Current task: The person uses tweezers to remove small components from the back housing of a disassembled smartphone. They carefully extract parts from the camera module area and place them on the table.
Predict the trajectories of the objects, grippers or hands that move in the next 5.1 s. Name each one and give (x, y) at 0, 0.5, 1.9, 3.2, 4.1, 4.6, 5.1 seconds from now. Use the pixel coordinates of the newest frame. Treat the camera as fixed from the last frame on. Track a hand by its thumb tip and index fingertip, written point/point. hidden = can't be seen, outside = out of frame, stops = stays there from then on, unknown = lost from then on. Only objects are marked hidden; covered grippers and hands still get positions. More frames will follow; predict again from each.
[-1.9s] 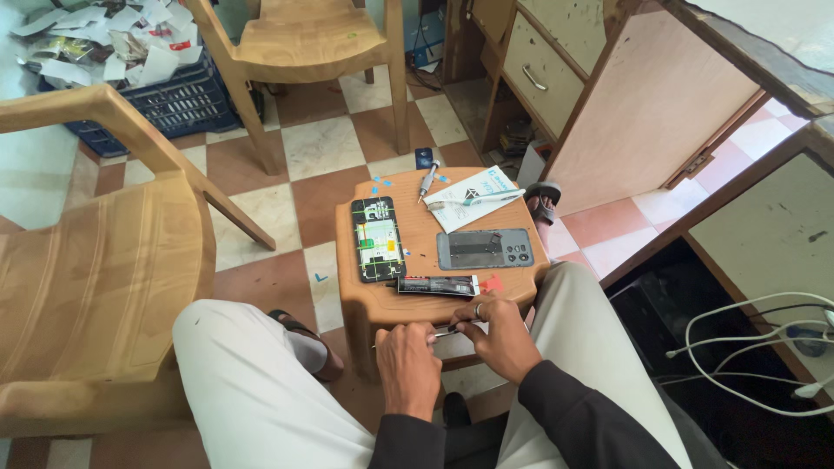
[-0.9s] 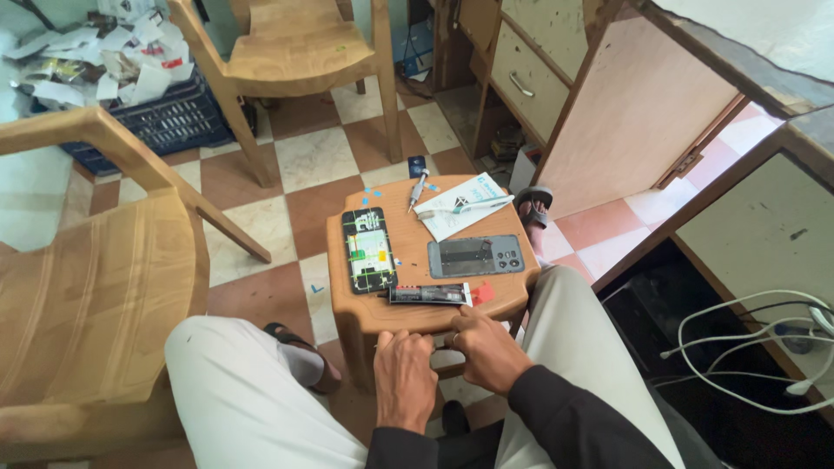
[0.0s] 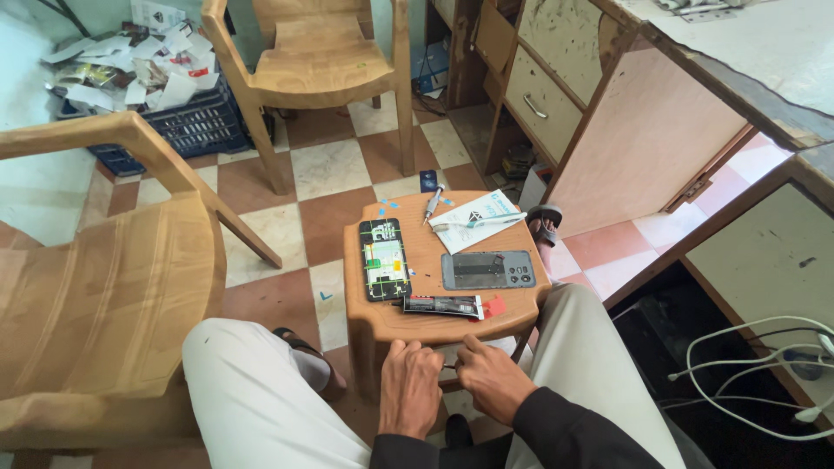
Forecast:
metal tweezers: (447, 367) (446, 375) (446, 353) (434, 353) (401, 104) (491, 93) (458, 176)
small metal razor blade: hidden hidden (479, 347) (461, 347) hidden hidden hidden
left hand: (433, 380)/(433, 379) (426, 389)/(430, 387) (430, 358)/(433, 363) (414, 369)/(425, 347) (388, 122)/(384, 113) (480, 131)/(470, 114) (477, 157)/(463, 133)
right hand: (480, 389)/(473, 380) (486, 395)/(470, 380) (488, 357)/(485, 347) (474, 366)/(471, 361) (523, 414)/(522, 395) (504, 383)/(505, 377) (494, 348)/(494, 342)

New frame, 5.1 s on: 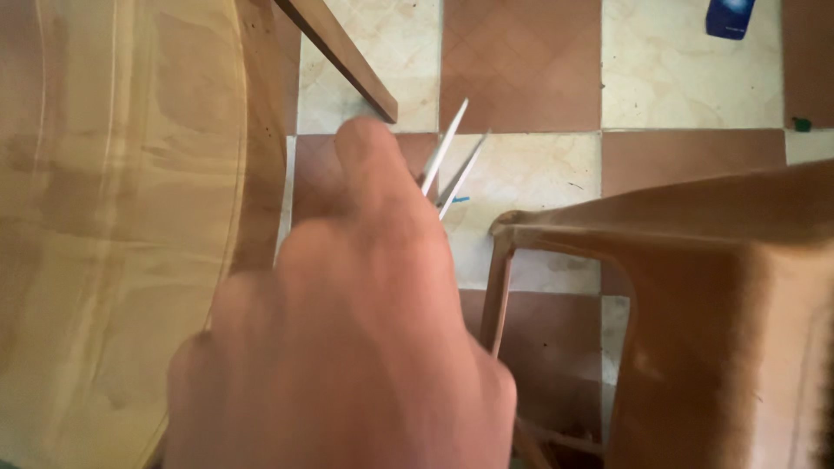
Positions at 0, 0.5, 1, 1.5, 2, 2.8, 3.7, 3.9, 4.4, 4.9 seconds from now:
metal tweezers: (446, 176) (264, 238) (131, 303) (262, 255) (339, 204) (344, 195) (326, 185) (327, 185) stops
grey phone back housing: (493, 303) (493, 303) (493, 303) (493, 303) (493, 303) (493, 303) (487, 320) (492, 323) (523, 339) (537, 332)
SIM card tray: (509, 297) (509, 297) (509, 297) (509, 297) (509, 297) hidden (473, 293) (470, 294) (490, 310) (404, 311)
left hand: (482, 139)/(456, 89) (324, 227)/(289, 177) (192, 333)/(148, 291) (263, 332)/(218, 291) (358, 233)/(330, 213) (342, 212)/(330, 199) (320, 208)/(306, 199) (321, 208)/(308, 200) stops
right hand: (487, 375)/(487, 363) (501, 372)/(502, 361) (496, 369)/(498, 360) (490, 366)/(493, 358) (481, 366)/(486, 359) (432, 332)/(439, 313) (536, 353)/(543, 285) (547, 333)/(551, 284) (599, 315)/(605, 288) (609, 298)/(624, 265)

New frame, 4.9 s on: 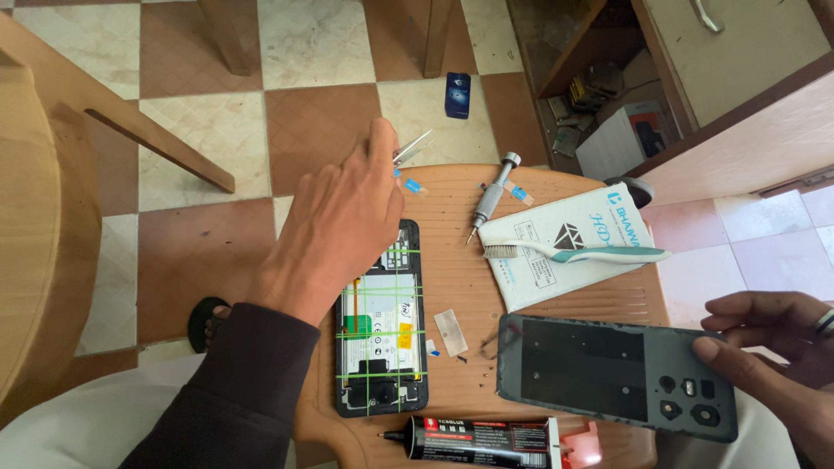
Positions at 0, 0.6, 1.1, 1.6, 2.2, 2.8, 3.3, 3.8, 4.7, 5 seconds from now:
metal tweezers: (407, 150) (409, 148) (424, 143) (530, 257) (554, 229) (648, 215) (558, 267) (536, 270) (578, 258) (541, 270)
grey phone back housing: (615, 375) (654, 377) (679, 369) (579, 302) (551, 204) (533, 231) (465, 252) (457, 260) (442, 289) (427, 286)
SIM card tray: (499, 343) (483, 337) stops
left hand: (391, 175)/(377, 163) (392, 176)/(378, 161) (412, 179)/(403, 150) (537, 320)/(498, 290) (519, 245)/(509, 239) (513, 250)/(501, 245) (449, 237)/(461, 213) (456, 261)/(472, 243) (478, 263)/(506, 243) (468, 263)/(479, 252)
right hand: (705, 351)/(728, 314) (749, 352)/(763, 333) (759, 333)/(769, 337) (661, 215)/(646, 216) (538, 239)/(534, 251) (732, 193)/(699, 193) (562, 282)/(561, 253) (557, 285)/(540, 247) (588, 274)/(591, 247) (561, 289)/(554, 259)

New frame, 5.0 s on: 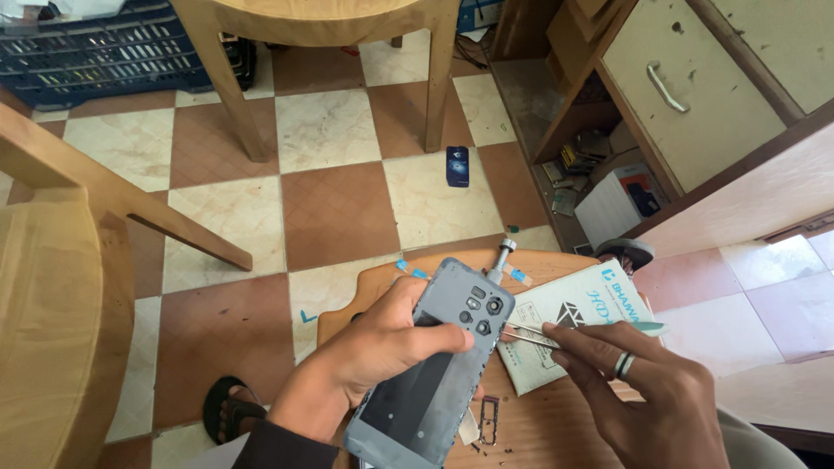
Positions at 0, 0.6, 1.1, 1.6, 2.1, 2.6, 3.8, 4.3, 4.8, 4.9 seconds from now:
metal tweezers: (541, 337) (532, 344) (532, 349) (534, 352) (535, 358) (538, 349) (546, 362) (542, 360) stops
left hand: (470, 339)/(480, 325) (475, 336)/(489, 316) (473, 336)/(493, 314) (476, 339)/(497, 310) (481, 345)/(495, 319) (477, 335)/(499, 308) (476, 337)/(494, 313) (475, 328)/(487, 312) (476, 334)/(494, 302) (475, 332)/(497, 299)
right hand: (562, 355)/(552, 326) (563, 373)/(542, 341) (577, 378)/(540, 337) (563, 375)/(536, 335) (556, 382)/(538, 345) (563, 376)/(552, 348) (550, 380)/(548, 348) (542, 374)/(547, 361) (542, 373)/(539, 363) (535, 385)/(545, 370)

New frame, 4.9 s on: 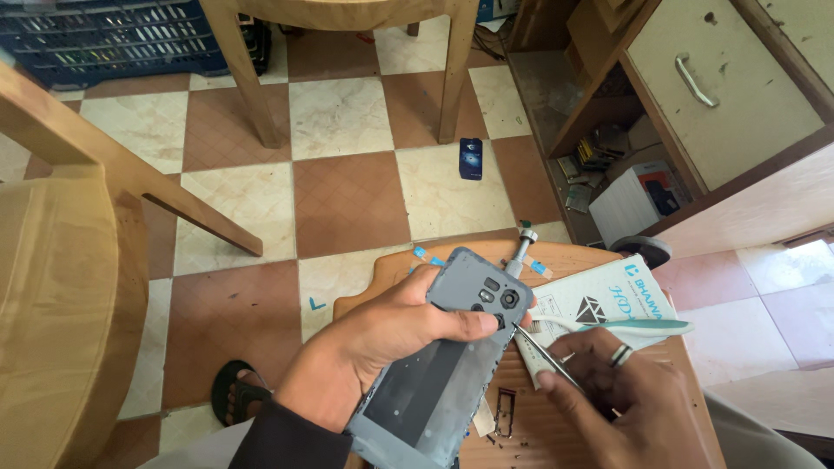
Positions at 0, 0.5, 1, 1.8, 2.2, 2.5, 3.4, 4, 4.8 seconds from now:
left hand: (494, 327)/(516, 294) (499, 332)/(515, 300) (493, 331)/(517, 294) (490, 325)/(507, 297) (486, 319)/(488, 284) (488, 319)/(493, 284) (485, 319)/(479, 287) (491, 319)/(492, 288) (487, 316)/(487, 287)
right hand: (548, 383)/(559, 368) (550, 385)/(560, 352) (558, 388)/(572, 356) (565, 379)/(570, 365) (556, 384)/(566, 355) (561, 378)/(563, 352) (564, 370)/(552, 352) (566, 369)/(557, 353) (557, 376)/(560, 359)

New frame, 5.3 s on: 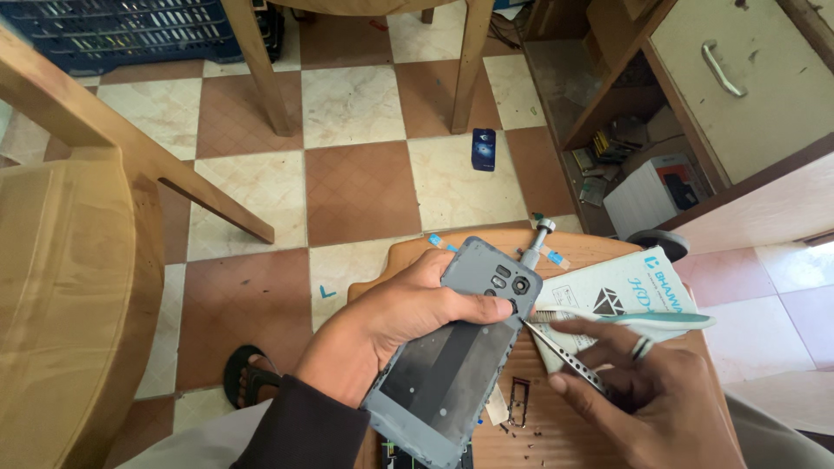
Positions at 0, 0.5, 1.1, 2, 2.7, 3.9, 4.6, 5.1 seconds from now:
metal tweezers: (567, 357) (567, 359) (565, 361) (558, 348) (569, 353) (567, 358) (573, 335) (622, 314)
grey phone back housing: (453, 350) (454, 350) (453, 351) (457, 352) (460, 352) (463, 351) (463, 348) (504, 354)
left hand: (503, 307)/(506, 281) (504, 307)/(509, 279) (504, 310)/(516, 284) (506, 306)/(501, 272) (506, 304)/(503, 269) (511, 305)/(512, 277) (512, 302)/(516, 279) (567, 339)/(552, 272)
right hand: (569, 371)/(575, 356) (566, 377)/(570, 356) (574, 377)/(576, 361) (581, 370)/(579, 353) (569, 376)/(585, 355) (564, 378)/(581, 365) (592, 359)/(583, 363) (635, 340)/(625, 300)

